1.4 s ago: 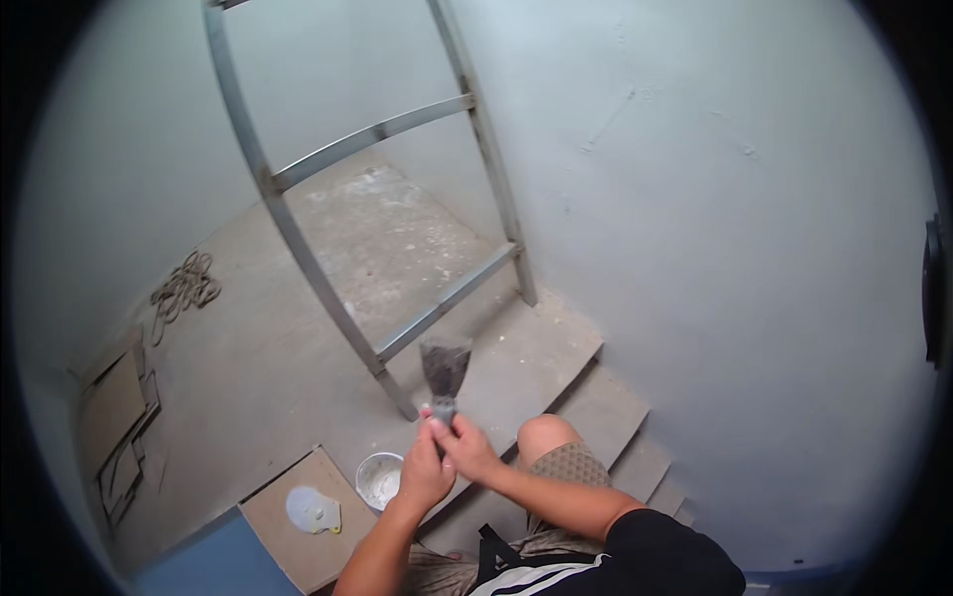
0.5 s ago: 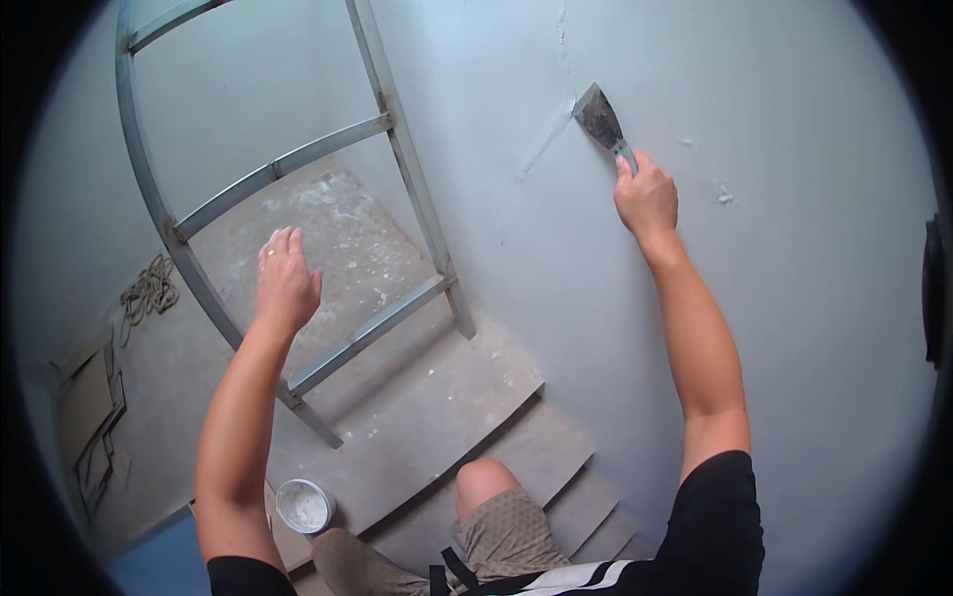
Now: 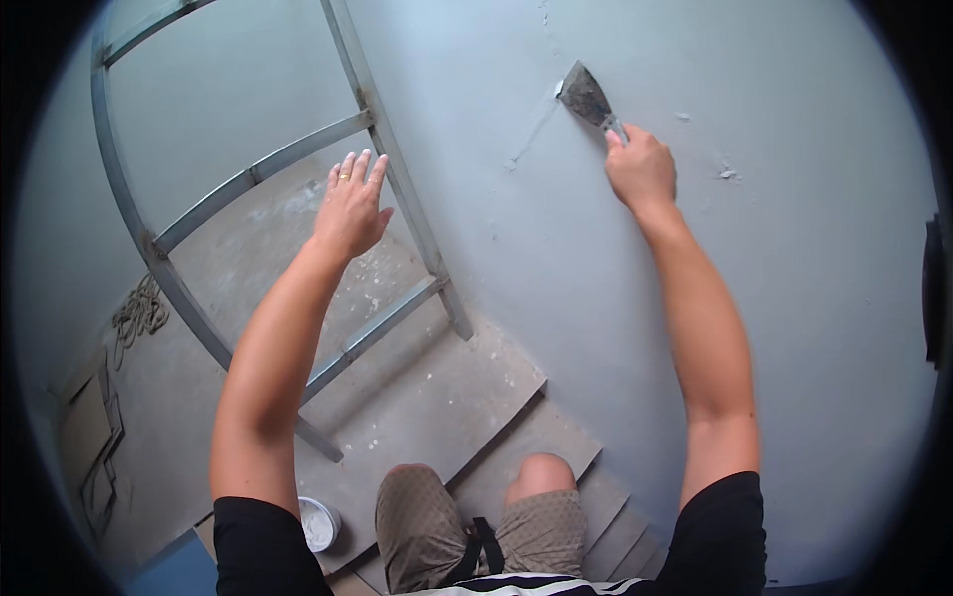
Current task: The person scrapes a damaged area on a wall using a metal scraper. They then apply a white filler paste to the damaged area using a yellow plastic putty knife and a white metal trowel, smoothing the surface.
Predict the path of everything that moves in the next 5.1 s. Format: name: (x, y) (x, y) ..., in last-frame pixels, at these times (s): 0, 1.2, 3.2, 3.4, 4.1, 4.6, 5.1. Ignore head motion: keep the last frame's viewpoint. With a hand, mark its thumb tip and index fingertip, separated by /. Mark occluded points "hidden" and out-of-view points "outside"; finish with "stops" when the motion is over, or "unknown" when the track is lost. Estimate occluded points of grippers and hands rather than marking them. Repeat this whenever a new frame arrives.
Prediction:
metal scraper: (600, 113) (597, 110) (587, 124) (581, 139) (568, 139) (575, 146) (553, 156)
left hand: (384, 206)/(382, 154) (509, 141)/(512, 96) (495, 136)/(512, 98) (494, 138)/(513, 101) (496, 136)/(513, 100) (487, 139)/(511, 102) (484, 136)/(507, 97)
right hand: (614, 136)/(622, 144) (613, 130)/(621, 138) (605, 147)/(611, 148) (599, 156)/(604, 157) (586, 153)/(593, 158) (588, 166)/(593, 166) (571, 171)/(578, 175)

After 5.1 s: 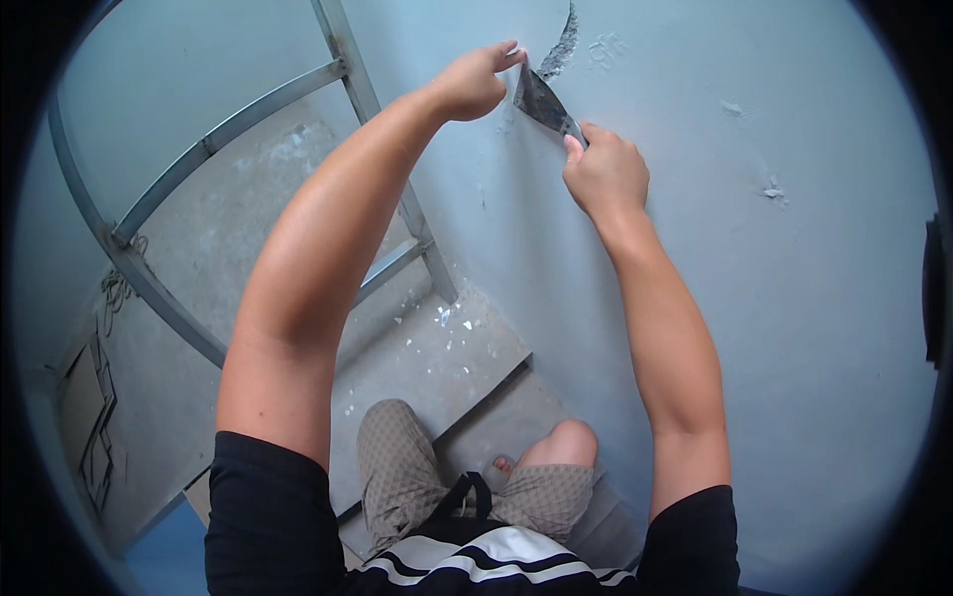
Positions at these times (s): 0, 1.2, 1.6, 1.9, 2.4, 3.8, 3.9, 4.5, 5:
metal scraper: (558, 119) (544, 129) (559, 117) (540, 139) (528, 144) (525, 145) (521, 138) (527, 151) (521, 145)
left hand: (476, 88)/(509, 43) (434, 152)/(451, 103) (418, 166)/(429, 117) (421, 180)/(423, 130) (423, 213)/(417, 165) (536, 174)/(521, 148) (536, 173)/(520, 148) (542, 186)/(527, 161) (537, 181)/(525, 160)
right hand: (579, 141)/(588, 146) (560, 146)/(569, 147) (569, 142)/(576, 145) (554, 163)/(563, 164) (542, 167)/(553, 173) (535, 181)/(540, 156) (533, 178)/(537, 153) (541, 189)/(546, 168) (534, 187)/(539, 170)

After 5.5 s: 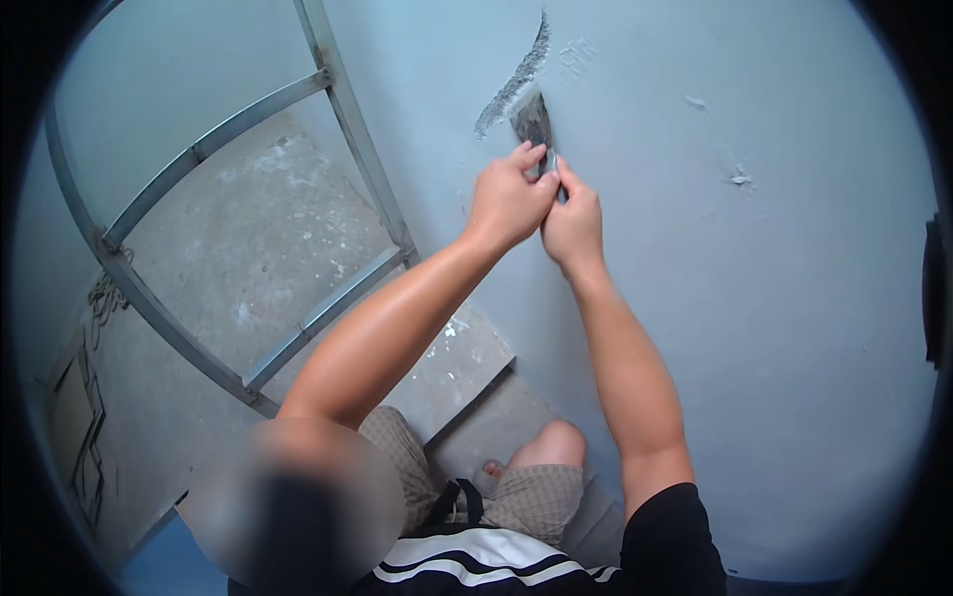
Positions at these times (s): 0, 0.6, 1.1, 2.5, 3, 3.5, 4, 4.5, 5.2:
metal scraper: (541, 136) (559, 92) (574, 65) outside outside outside outside outside (594, 159)
left hand: (548, 175)/(533, 150) (573, 126)/(550, 105) (592, 90)/(575, 80) (594, 157)/(549, 118) stops
right hand: (544, 176)/(548, 155) (574, 136)/(574, 116) (604, 107)/(591, 94) (578, 6)/(585, 4) outside outside/(599, 2) outside outside (600, 199)/(598, 182)

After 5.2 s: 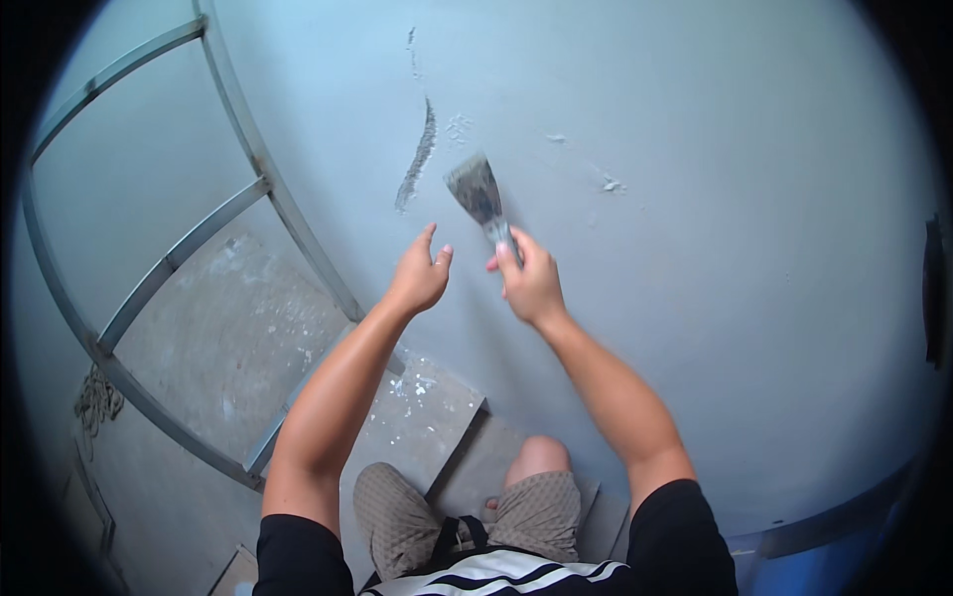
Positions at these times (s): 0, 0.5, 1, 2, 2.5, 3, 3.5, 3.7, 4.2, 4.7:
metal scraper: (488, 213) (613, 260) (632, 252) (635, 224) (630, 240) (627, 247) (627, 243) (614, 224) (635, 253) (637, 251)
left hand: (450, 247)/(430, 226) (518, 269)/(503, 230) (530, 267)/(513, 227) (538, 265)/(520, 220) (535, 269)/(520, 221) (529, 272)/(517, 222) (526, 282)/(521, 227) (521, 282)/(518, 225) (508, 287)/(512, 230) (509, 287)/(509, 229)
right hand: (499, 244)/(498, 231) (625, 294)/(623, 277) (656, 277)/(647, 260) (658, 245)/(651, 231) (656, 263)/(649, 251) (647, 265)/(640, 254) (650, 265)/(642, 255) (642, 256)/(635, 247) (654, 273)/(647, 265) (656, 265)/(650, 259)

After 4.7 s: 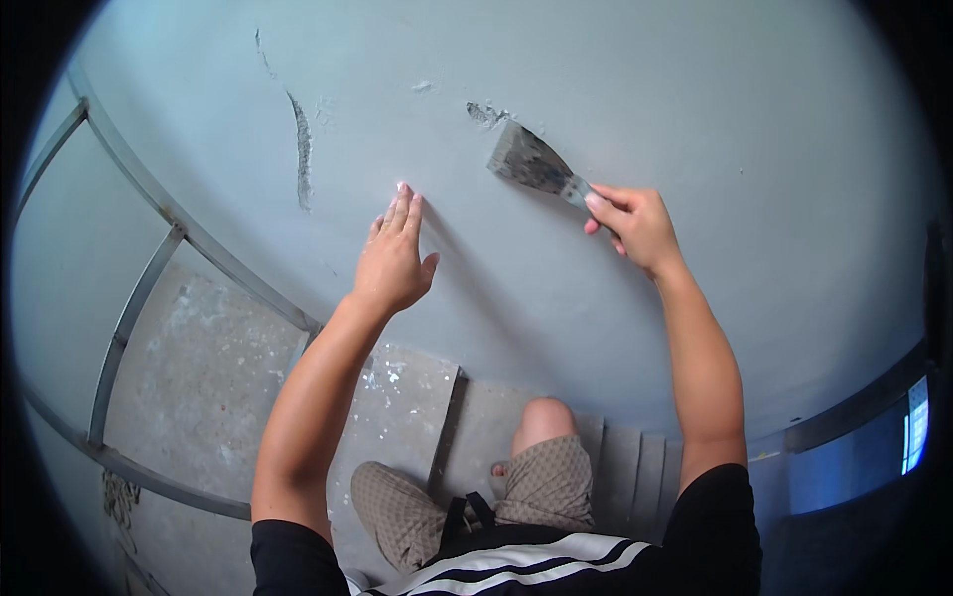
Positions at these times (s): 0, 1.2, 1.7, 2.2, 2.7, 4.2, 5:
metal scraper: (558, 179) (504, 170) (461, 134) (536, 168) (406, 252) (369, 282) (347, 272)
left hand: (431, 253)/(413, 193) (425, 206)/(409, 156) (424, 192)/(400, 142) (435, 167)/(409, 115) (347, 337)/(322, 315) (322, 382)/(302, 361) (324, 385)/(302, 363)
right hand: (583, 189)/(577, 183) (540, 181)/(534, 178) (496, 148)/(496, 139) (557, 190)/(551, 180) (432, 274)/(433, 256) (384, 292)/(382, 276) (364, 282)/(364, 267)

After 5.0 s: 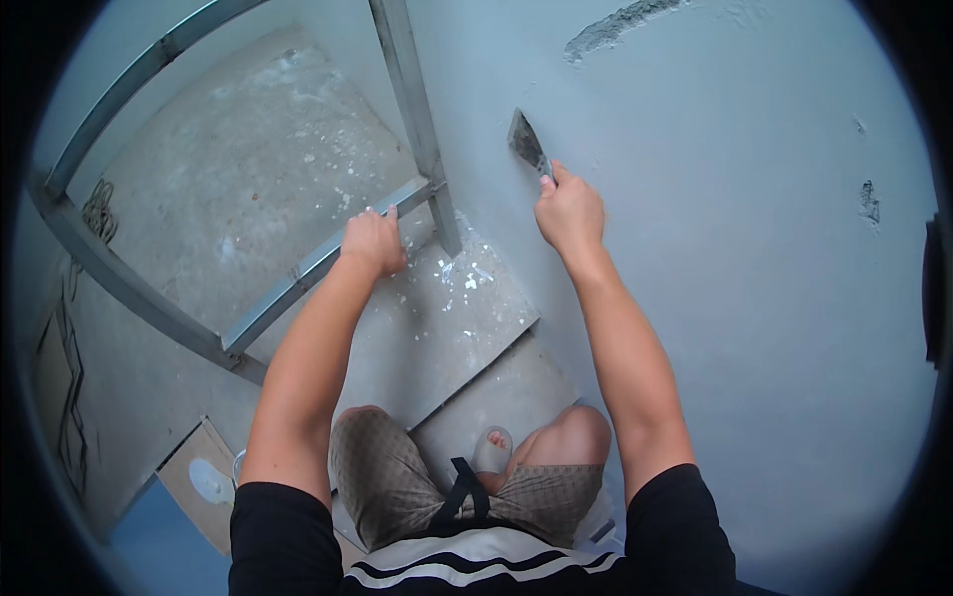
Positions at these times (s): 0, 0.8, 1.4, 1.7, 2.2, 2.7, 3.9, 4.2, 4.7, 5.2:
metal scraper: (538, 158) (554, 143) (549, 168) (612, 230) (623, 227) (532, 236) (534, 160) (534, 151) (529, 162) (542, 165)
left hand: (400, 255)/(387, 211) (394, 257)/(385, 211) (393, 258)/(384, 211) (394, 260)/(383, 211) (389, 262)/(380, 212) (388, 262)/(380, 211) (392, 268)/(382, 212) (396, 270)/(384, 214) (420, 234)/(407, 235) (549, 199)/(515, 165)
right hand: (553, 185)/(559, 168) (566, 167)/(572, 152) (562, 198)/(566, 180) (617, 265)/(623, 245) (628, 252)/(632, 232) (546, 256)/(549, 241) (551, 188)/(555, 174) (550, 175)/(554, 162) (541, 199)/(549, 187) (557, 227)/(563, 215)

